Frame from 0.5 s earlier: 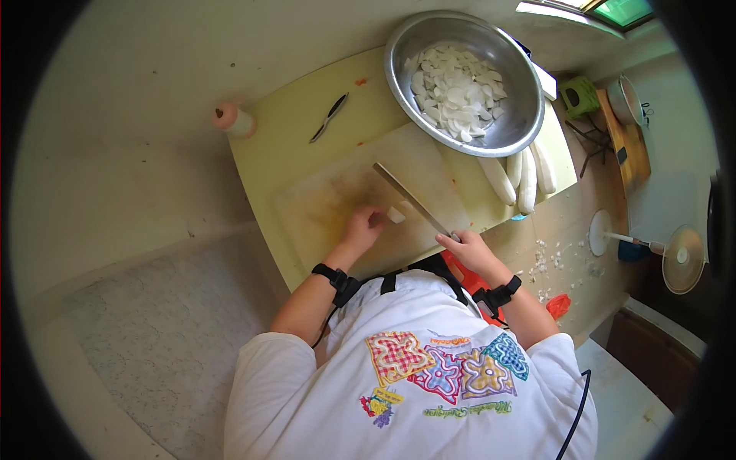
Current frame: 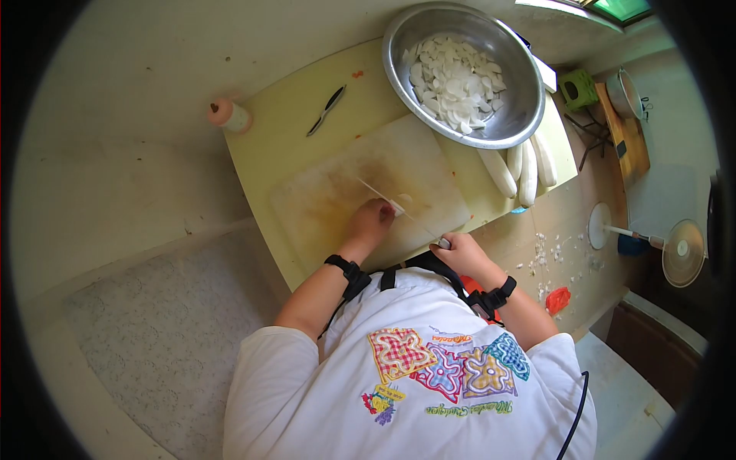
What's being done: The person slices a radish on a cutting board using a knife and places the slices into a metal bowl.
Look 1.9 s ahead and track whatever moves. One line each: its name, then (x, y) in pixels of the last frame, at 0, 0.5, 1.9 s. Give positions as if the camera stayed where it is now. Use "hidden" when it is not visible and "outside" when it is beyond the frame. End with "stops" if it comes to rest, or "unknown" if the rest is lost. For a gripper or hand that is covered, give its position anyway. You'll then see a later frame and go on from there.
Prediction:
steel cleaver knife: (403, 213) (398, 212) (390, 203)

